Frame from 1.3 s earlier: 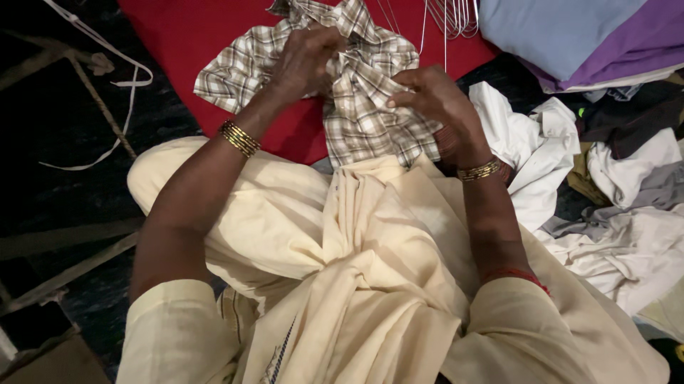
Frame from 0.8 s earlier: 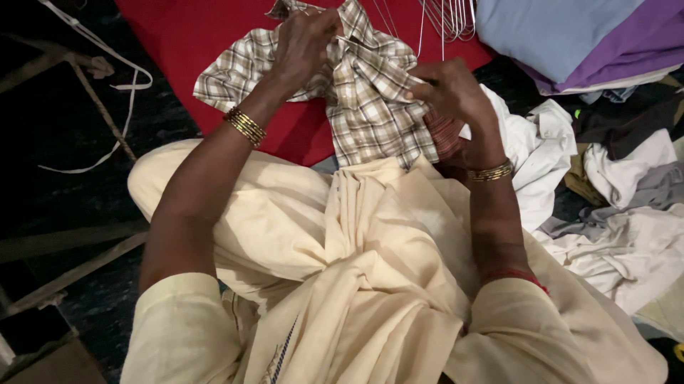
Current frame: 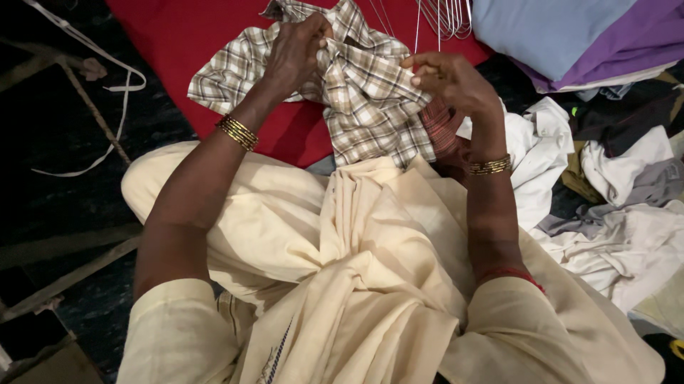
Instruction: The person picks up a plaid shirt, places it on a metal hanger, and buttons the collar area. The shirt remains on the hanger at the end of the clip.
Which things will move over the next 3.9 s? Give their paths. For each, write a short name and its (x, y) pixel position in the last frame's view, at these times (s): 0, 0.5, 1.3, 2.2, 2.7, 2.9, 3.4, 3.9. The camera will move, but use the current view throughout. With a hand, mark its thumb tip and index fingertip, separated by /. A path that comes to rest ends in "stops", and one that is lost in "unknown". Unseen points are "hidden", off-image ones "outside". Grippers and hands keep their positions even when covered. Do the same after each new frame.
left hand: (314, 36)/(324, 36) (317, 36)/(327, 34) (343, 113)/(349, 95) (354, 115)/(344, 113) (360, 130)/(364, 125) (378, 146)/(370, 135) (371, 129)/(373, 120) (367, 123)/(367, 120)
right hand: (413, 83)/(407, 67) (396, 82)/(396, 78) (413, 62)/(415, 61) (411, 52)/(411, 52) (396, 65)/(394, 64) (394, 70)/(392, 69) (384, 111)/(383, 100) (374, 114)/(372, 102)

